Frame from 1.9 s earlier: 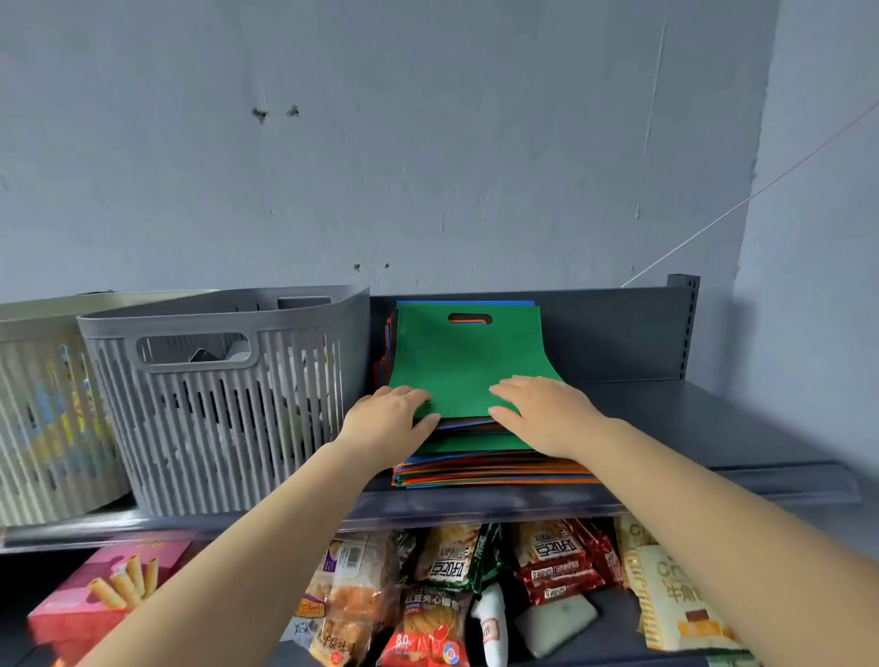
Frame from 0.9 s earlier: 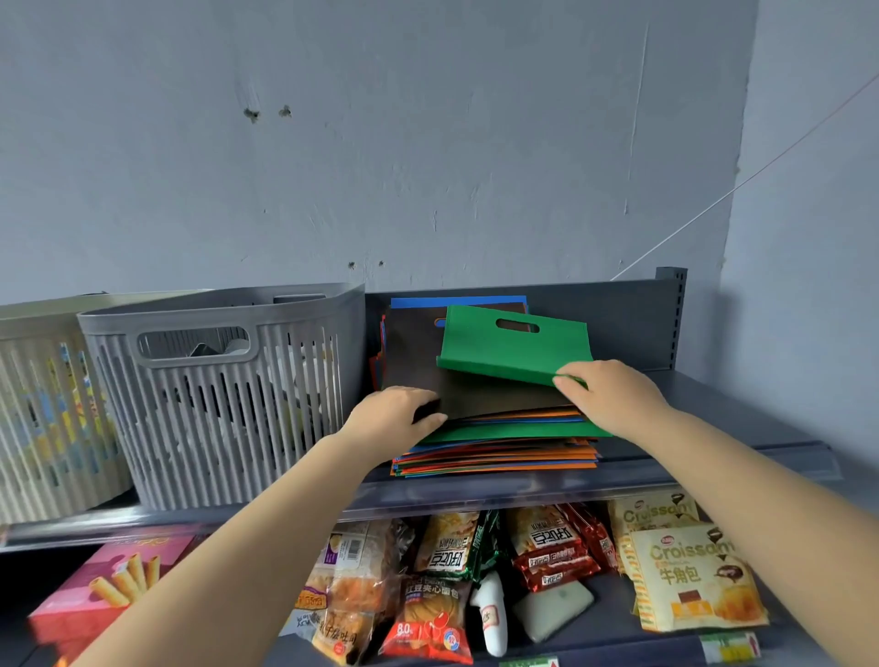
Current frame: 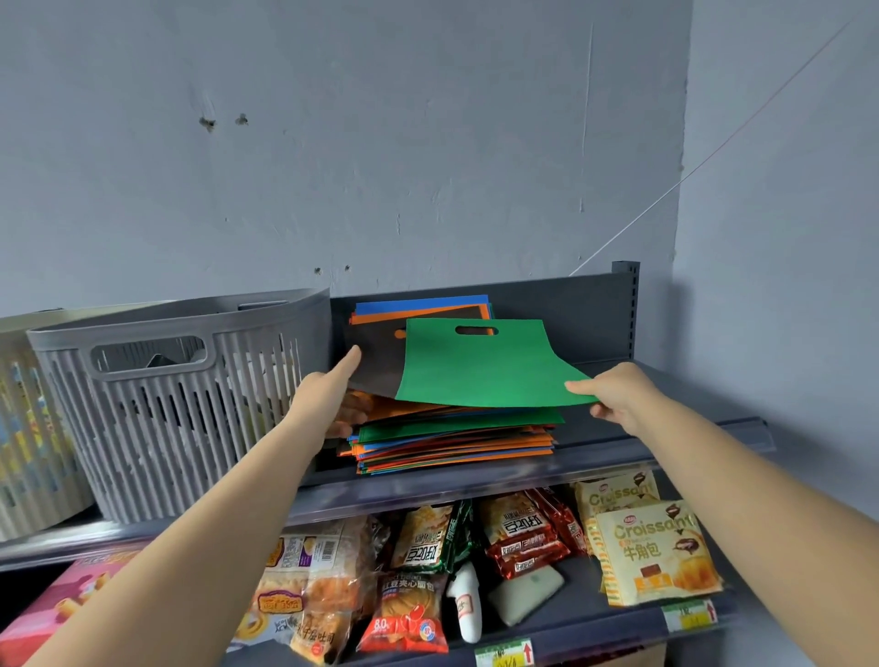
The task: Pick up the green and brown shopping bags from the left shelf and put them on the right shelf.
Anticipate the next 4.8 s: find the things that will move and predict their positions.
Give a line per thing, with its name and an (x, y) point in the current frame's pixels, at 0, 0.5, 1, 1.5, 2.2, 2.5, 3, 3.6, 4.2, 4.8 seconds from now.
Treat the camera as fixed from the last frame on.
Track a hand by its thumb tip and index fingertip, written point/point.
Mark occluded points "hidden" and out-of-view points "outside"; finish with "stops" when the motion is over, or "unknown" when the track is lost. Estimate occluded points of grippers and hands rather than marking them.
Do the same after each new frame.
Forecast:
green shopping bag: (483, 366) (511, 374) (541, 371) (645, 483) hidden hidden hidden hidden hidden hidden
brown shopping bag: (382, 358) (388, 367) (389, 356) (432, 425) outside outside outside outside hidden hidden
left hand: (360, 353)/(357, 387) (361, 393)/(358, 358) (331, 422)/(330, 383) (349, 506)/(355, 460) outside outside outside outside outside (655, 589)/(650, 539)
right hand: (565, 389)/(585, 385) (605, 396)/(589, 372) (656, 445)/(647, 396) (844, 652)/(852, 572) unknown

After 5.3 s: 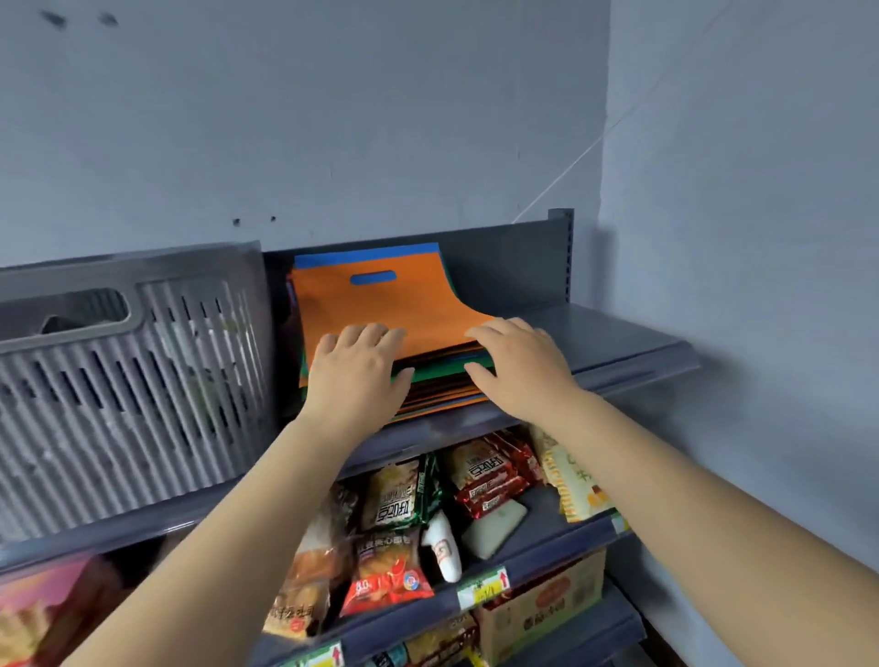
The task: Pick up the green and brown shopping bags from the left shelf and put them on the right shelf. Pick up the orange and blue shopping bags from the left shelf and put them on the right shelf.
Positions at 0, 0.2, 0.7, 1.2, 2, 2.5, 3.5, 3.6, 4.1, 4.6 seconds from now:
orange shopping bag: (385, 305) (385, 305) (407, 297) (427, 320) (434, 328) (440, 334) (693, 466) (746, 503) outside hidden
blue shopping bag: (368, 254) (368, 254) (368, 254) (368, 254) (355, 297) (340, 278) (548, 367) (593, 397) outside hidden
left hand: (399, 381)/(390, 347) (388, 365)/(375, 335) (390, 339)/(387, 323) (343, 342)/(307, 337) (340, 351)/(309, 355) (284, 323)/(292, 295) (469, 443)/(477, 419) (508, 472)/(515, 445) outside unknown
right hand: (464, 354)/(461, 320) (428, 351)/(424, 316) (463, 321)/(459, 330) (503, 315)/(522, 307) (530, 327)/(525, 319) (542, 335)/(531, 321) outside outside unknown

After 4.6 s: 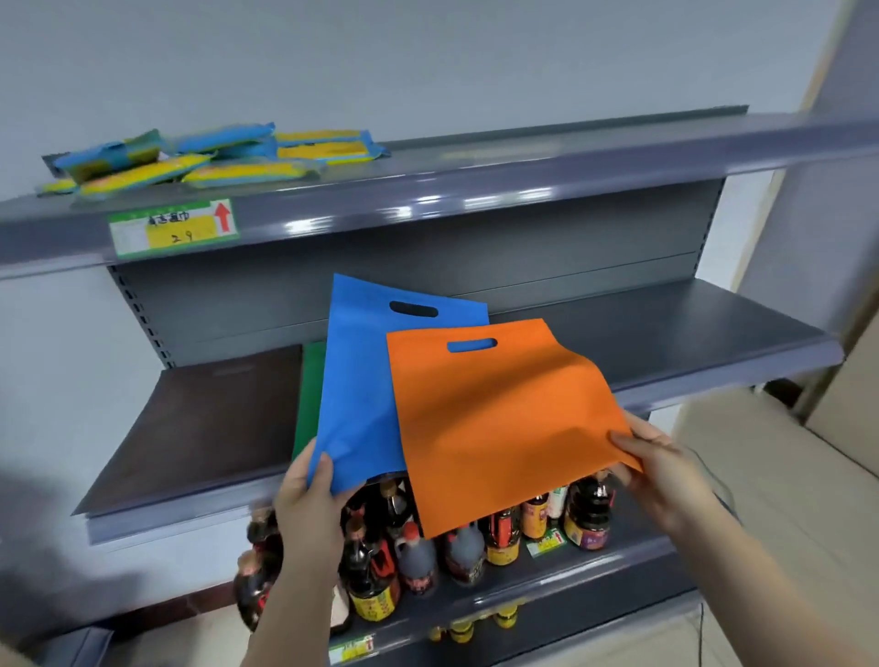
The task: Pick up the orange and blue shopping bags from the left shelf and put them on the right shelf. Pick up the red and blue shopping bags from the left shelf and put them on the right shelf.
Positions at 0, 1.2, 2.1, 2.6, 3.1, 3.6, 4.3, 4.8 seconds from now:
orange shopping bag: (497, 419) (603, 359) (638, 336) (627, 336) (627, 336) hidden hidden hidden
blue shopping bag: (364, 378) (520, 340) (559, 336) (559, 336) (559, 336) hidden hidden hidden
left hand: (325, 456)/(322, 433) (532, 381)/(515, 360) (579, 372)/(544, 354) (576, 372)/(542, 356) (458, 350)/(424, 326) outside unknown
right hand: (607, 438)/(593, 409) (695, 348)/(690, 336) (650, 360)/(638, 341) (641, 360)/(633, 339) (507, 337)/(485, 312) (87, 490)/(35, 448) unknown

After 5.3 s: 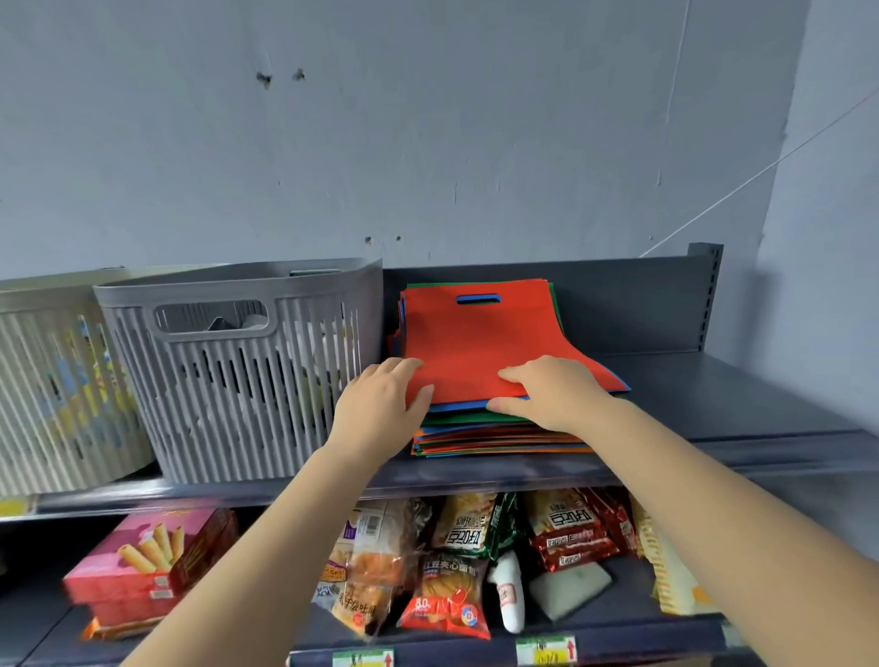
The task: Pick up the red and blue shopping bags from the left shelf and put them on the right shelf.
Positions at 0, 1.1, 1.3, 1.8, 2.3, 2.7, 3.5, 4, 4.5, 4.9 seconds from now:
red shopping bag: (488, 340) (512, 333) (509, 338) (517, 347) (531, 370) (602, 391) outside hidden hidden hidden
blue shopping bag: (460, 406) (454, 363) (423, 326) (424, 325) (438, 320) (458, 338) (740, 578) outside hidden hidden
left hand: (430, 379)/(420, 353) (441, 376)/(444, 369) (427, 353)/(417, 331) (444, 355)/(426, 364) (416, 372)/(420, 335) (428, 443)/(416, 399) outside outside unknown
right hand: (486, 397)/(500, 373) (570, 341)/(591, 376) (553, 346)/(548, 360) (616, 368)/(640, 381) (646, 397)/(649, 389) (756, 466)/(744, 416) unknown

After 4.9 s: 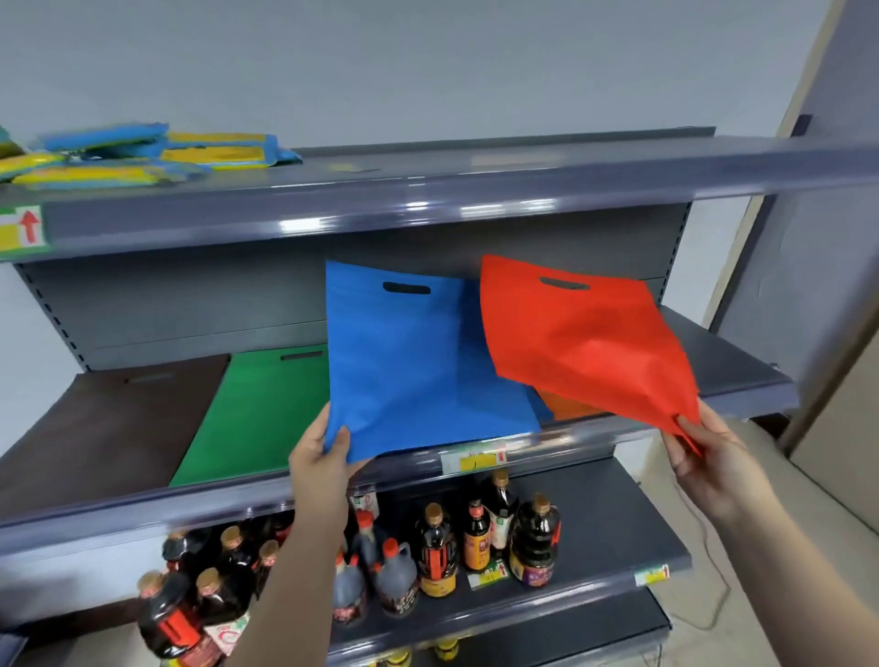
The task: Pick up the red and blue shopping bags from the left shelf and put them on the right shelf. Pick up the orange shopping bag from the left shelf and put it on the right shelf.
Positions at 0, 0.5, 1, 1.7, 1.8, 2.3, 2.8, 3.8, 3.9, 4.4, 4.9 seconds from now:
red shopping bag: (588, 344) (572, 291) (580, 302) (751, 327) (750, 333) (741, 336) (755, 328) hidden hidden hidden hidden
blue shopping bag: (416, 364) (447, 380) (412, 391) stops
left hand: (347, 431)/(337, 391) (397, 403)/(393, 371) (485, 340)/(489, 348) (688, 361)/(672, 345) (692, 362)/(671, 350) (680, 373)/(661, 358) (630, 343)/(610, 327) outside outside unknown
right hand: (680, 421)/(674, 387) (644, 347)/(636, 321) (648, 337)/(638, 318) (800, 350)/(790, 329) (798, 353)/(785, 334) (787, 355)/(775, 346) (694, 316)/(675, 297) (51, 517)/outside outside outside unknown

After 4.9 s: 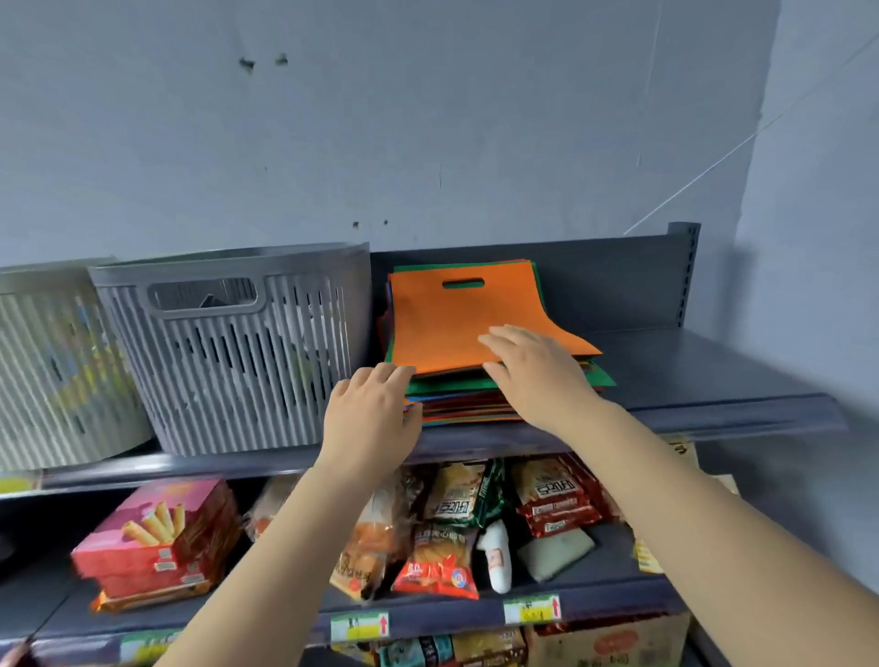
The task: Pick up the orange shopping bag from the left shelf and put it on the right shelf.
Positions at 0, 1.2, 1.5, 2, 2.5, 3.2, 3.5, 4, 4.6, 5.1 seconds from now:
orange shopping bag: (474, 316) (465, 313) (473, 301) (483, 317) (485, 369) (694, 519) outside hidden hidden hidden
left hand: (415, 406)/(408, 374) (435, 371)/(432, 341) (416, 320)/(422, 317) (381, 302)/(410, 333) (396, 385)/(414, 342) (533, 537)/(552, 495) outside unknown
right hand: (484, 355)/(477, 325) (499, 302)/(522, 327) (476, 325)/(477, 337) (493, 333)/(483, 332) (581, 375)/(589, 363) outside unknown

